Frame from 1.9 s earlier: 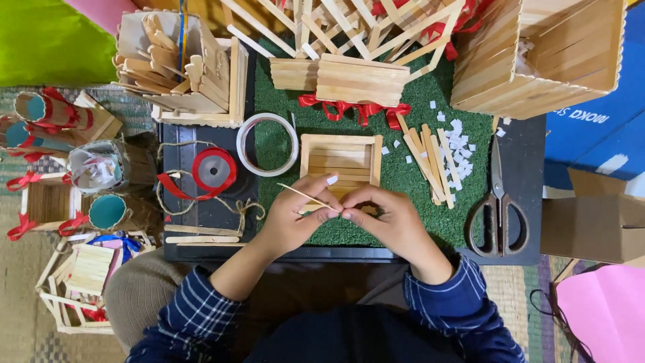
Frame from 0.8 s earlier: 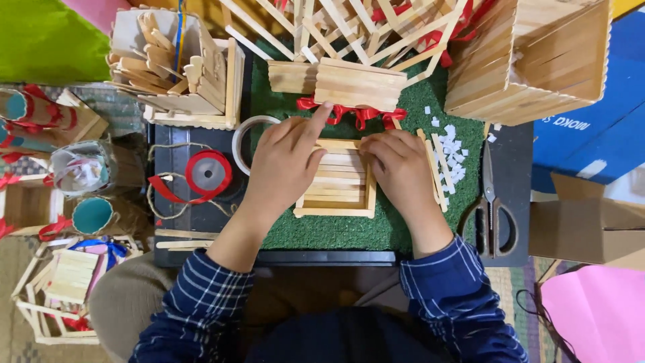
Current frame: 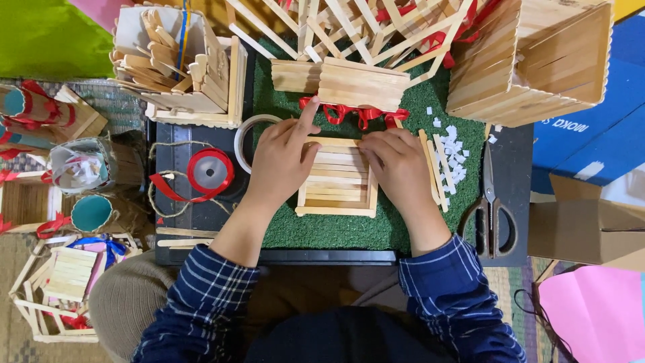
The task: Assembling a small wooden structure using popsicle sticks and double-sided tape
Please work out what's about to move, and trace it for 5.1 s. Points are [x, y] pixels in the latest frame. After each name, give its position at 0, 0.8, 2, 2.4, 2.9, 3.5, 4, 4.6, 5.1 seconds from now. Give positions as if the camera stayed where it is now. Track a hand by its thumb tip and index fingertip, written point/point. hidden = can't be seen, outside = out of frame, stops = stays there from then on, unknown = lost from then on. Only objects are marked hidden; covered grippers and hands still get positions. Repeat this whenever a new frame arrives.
bunch of popsicle sticks: [436, 169] [436, 169] [436, 169] [436, 169] [436, 169] [432, 159] [441, 152] [434, 154] [434, 151]
left hand: [317, 143]/[317, 99] [315, 140]/[319, 97] [315, 140]/[318, 97] [300, 136]/[299, 90] [298, 134]/[298, 94] [298, 132]/[300, 100] [298, 132]/[301, 101] [298, 132]/[305, 104] [300, 134]/[306, 105]
right hand: [365, 145]/[361, 144] [410, 133]/[401, 124] [378, 145]/[376, 140] [379, 145]/[377, 140] [445, 131]/[444, 119] [418, 170]/[444, 148] [440, 162]/[448, 152] [438, 157]/[444, 150] [425, 164]/[446, 151]

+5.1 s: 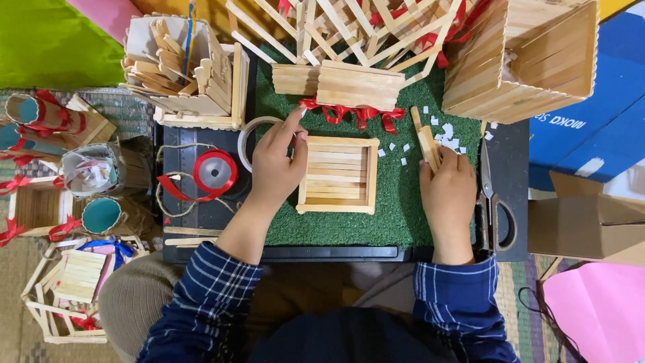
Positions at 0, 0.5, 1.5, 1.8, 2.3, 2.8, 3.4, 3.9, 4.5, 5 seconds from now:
bunch of popsicle sticks: [428, 146] [464, 134] [480, 160] [428, 186] [450, 174] [441, 180] [419, 181] [446, 164] [472, 166] [461, 154]
pile of white tape backing scraps: [448, 141] [448, 141] [448, 141] [448, 141] [440, 151] stops
right hand: [423, 164]/[442, 150] [452, 151]/[454, 145] [496, 148]/[485, 143] [422, 160]/[418, 148] [448, 159]/[453, 139] [436, 162]/[433, 146] [412, 165]/[405, 152] [438, 163]/[434, 151] [459, 172]/[454, 168] [446, 165]/[444, 158]

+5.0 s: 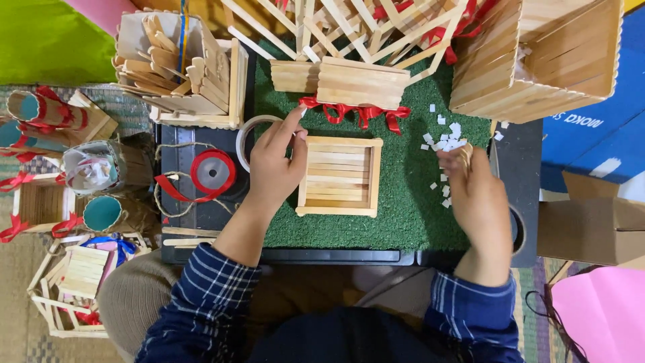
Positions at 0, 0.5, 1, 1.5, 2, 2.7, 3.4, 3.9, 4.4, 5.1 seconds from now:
bunch of popsicle sticks: [466, 163] [475, 175] [466, 190] [415, 199] [382, 186] [382, 186] hidden hidden hidden hidden
single popsicle stick: hidden hidden hidden hidden [427, 158] [340, 163] [343, 179] [344, 183] [346, 178] [347, 177]
left hand: [299, 132]/[306, 105] [300, 137]/[302, 109] [302, 135]/[306, 106] [301, 134]/[306, 104] [308, 148]/[317, 117] [335, 191]/[339, 137] [331, 199]/[344, 146] [328, 194]/[355, 150] [317, 175]/[357, 152] [320, 166]/[358, 156]
right hand: [453, 165]/[452, 158] [473, 178]/[475, 168] [467, 198]/[460, 188] [414, 172]/[431, 138] [429, 171]/[435, 144] [336, 160]/[343, 149] [357, 156]/[351, 148] [363, 152]/[363, 151] [357, 161]/[363, 160] [360, 163]/[366, 168]

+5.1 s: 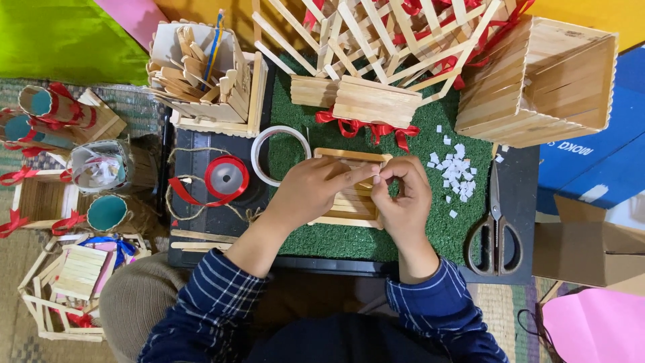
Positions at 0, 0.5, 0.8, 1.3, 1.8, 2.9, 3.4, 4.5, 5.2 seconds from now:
single popsicle stick: [363, 185] [364, 186] [363, 184] [363, 181] [350, 199] [357, 174] [361, 176] [362, 171] [408, 169]
left hand: [336, 172]/[376, 165] [339, 170]/[379, 165] [341, 174]/[379, 165] [346, 187]/[373, 174] [348, 209]/[365, 207] [343, 182]/[362, 167] [348, 186]/[364, 172] [348, 183]/[363, 169] [314, 145]/[298, 139]
right hand: [376, 172]/[381, 177] [377, 175]/[382, 179] [377, 177]/[381, 180] [378, 175]/[380, 181] [381, 170]/[401, 151] [374, 171]/[375, 173] [377, 172]/[377, 174] [369, 171]/[381, 162] [437, 161]/[435, 156]

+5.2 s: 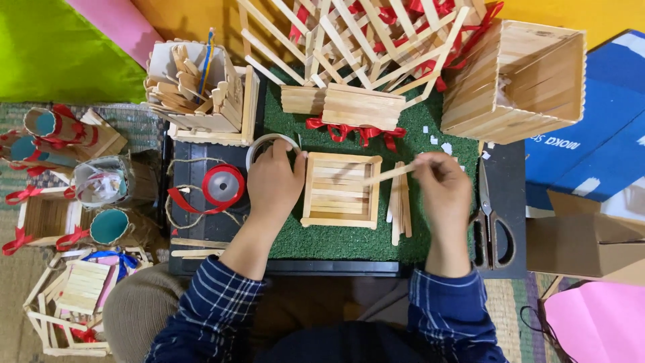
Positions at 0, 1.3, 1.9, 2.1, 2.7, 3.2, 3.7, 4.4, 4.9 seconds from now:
white double-sided tape roll: [273, 159] [282, 163] [280, 174] [279, 173] [280, 174] [303, 148] [329, 164] [339, 170] [339, 181]
single popsicle stick: [393, 172] [352, 188] stops
popsicle-stick holder filled with sticks: [193, 88] [193, 88] [198, 103] [195, 100] [193, 94] [194, 81] stops
left hand: [302, 154]/[288, 150] [298, 160]/[297, 153] [253, 159]/[257, 148] [242, 156]/[243, 145] [231, 151]/[234, 135] [224, 148]/[231, 142] [332, 192]/[330, 177] [334, 206]/[337, 197] [330, 215]/[336, 209]
right hand: [419, 162]/[417, 158] [385, 169]/[380, 160] [298, 187]/[289, 179] [282, 205]/[282, 191] [300, 203]/[287, 192] [326, 174]/[312, 173] [338, 185]/[336, 180] [382, 171]/[376, 144] [380, 173]/[380, 167]

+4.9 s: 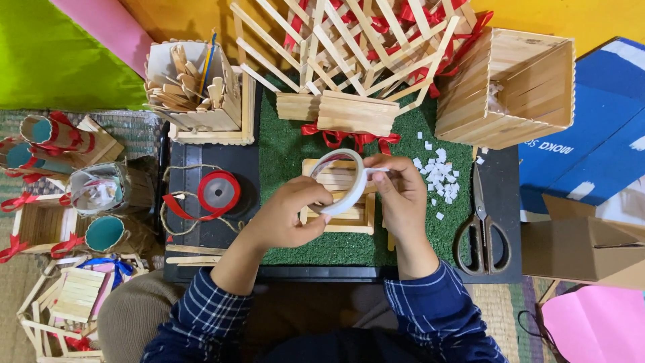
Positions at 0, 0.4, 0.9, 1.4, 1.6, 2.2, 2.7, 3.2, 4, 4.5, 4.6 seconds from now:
white double-sided tape roll: [336, 182] [334, 181] [324, 179] [291, 169] [288, 167] [292, 170] [286, 169] [298, 164] [305, 172] [303, 171] [295, 168]
dark-handled scissors: [481, 222] [481, 222] [481, 222] [481, 219] [484, 223] [498, 235] [424, 221] [390, 210] [384, 213] [389, 211] [405, 205]
left hand: [327, 216]/[333, 210] [333, 210]/[322, 219] [326, 201]/[338, 193] [295, 171]/[292, 171] [293, 168]/[292, 169] [297, 169]/[295, 173] [288, 165]/[287, 175] [292, 177]/[290, 187] [303, 190]/[300, 195] [301, 185]/[299, 189] [297, 180]/[293, 178]
right hand: [376, 174]/[376, 168] [366, 187]/[367, 185] [390, 209]/[388, 206] [470, 236]/[496, 222] [473, 241]/[502, 239] [455, 252]/[477, 214] [391, 242]/[398, 230] [376, 261]/[392, 213] [370, 262]/[383, 215] [370, 249]/[389, 214] [386, 243]/[406, 206]

